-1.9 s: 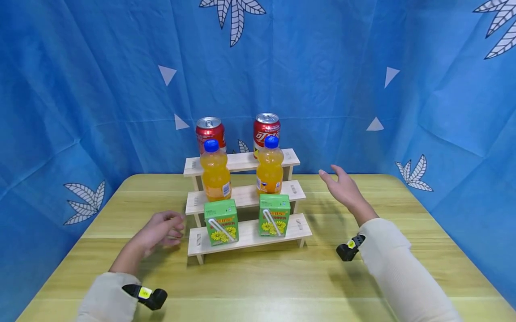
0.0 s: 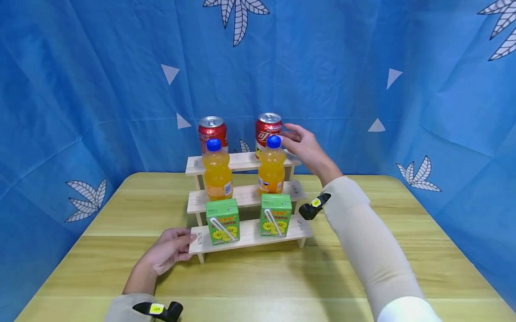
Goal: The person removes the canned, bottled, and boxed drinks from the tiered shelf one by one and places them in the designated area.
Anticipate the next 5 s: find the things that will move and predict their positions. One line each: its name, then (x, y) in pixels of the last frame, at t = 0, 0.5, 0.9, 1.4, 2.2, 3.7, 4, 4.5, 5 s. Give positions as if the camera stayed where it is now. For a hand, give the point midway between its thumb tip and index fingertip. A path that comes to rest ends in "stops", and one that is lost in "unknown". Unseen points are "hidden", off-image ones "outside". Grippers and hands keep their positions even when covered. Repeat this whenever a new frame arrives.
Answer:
red cola can with yellow band: (268, 134) (267, 134) (268, 134) (268, 134) (285, 134) (336, 160) (343, 172) (359, 186) (364, 193)
right hand: (283, 131) (275, 128) (274, 129) (272, 128) (287, 126) (341, 151) (348, 163) (363, 176) (369, 184)

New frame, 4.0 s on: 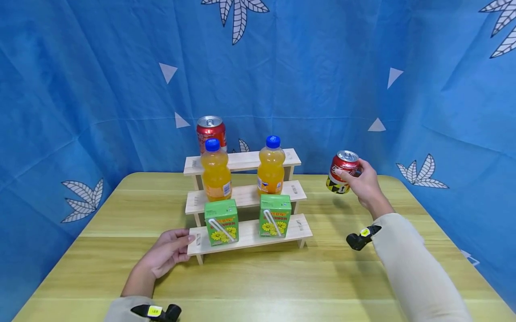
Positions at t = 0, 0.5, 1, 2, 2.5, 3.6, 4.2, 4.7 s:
red cola can with yellow band: (343, 173) (358, 187) (364, 194) (361, 196) (361, 197) (358, 194) stops
right hand: (347, 163) (363, 177) (368, 185) (367, 187) (368, 189) (369, 152) (332, 126) (289, 115)

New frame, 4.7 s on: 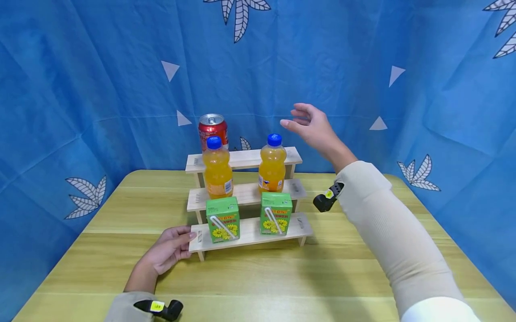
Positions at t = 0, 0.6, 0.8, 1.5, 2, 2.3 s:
right hand: (290, 114) (250, 104) (240, 104) (218, 115) (218, 125) (216, 127)

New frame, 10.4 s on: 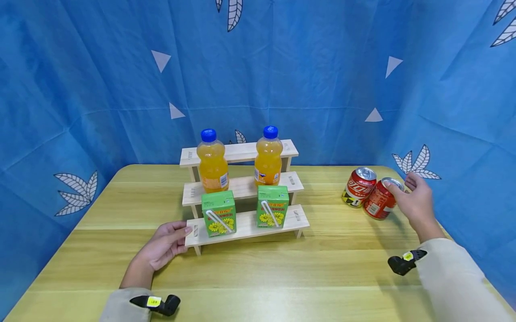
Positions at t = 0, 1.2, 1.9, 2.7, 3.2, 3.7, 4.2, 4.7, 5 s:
orange soda bottle with blue cap: (268, 158) (268, 158) (268, 158) (269, 158) (268, 158) (277, 158) (294, 160) (320, 161) (332, 169)
right hand: (399, 174) (338, 149) (293, 140) (266, 145) (266, 144) (275, 144) (294, 143) (321, 144) (333, 151)

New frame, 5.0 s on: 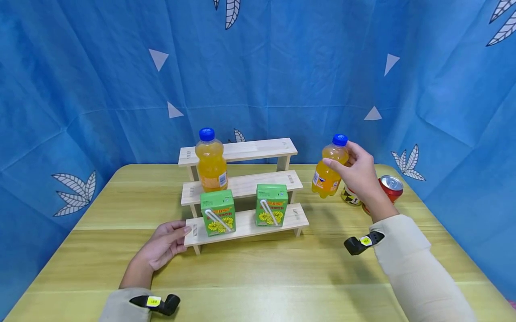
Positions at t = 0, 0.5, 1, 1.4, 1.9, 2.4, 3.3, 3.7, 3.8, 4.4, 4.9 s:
orange soda bottle with blue cap: (331, 167) (341, 180) (345, 186) (346, 189) stops
right hand: (332, 150) (345, 162) (349, 169) (348, 172) (348, 174) (347, 176) (348, 174) (354, 166) (355, 163) (343, 147) (310, 152)

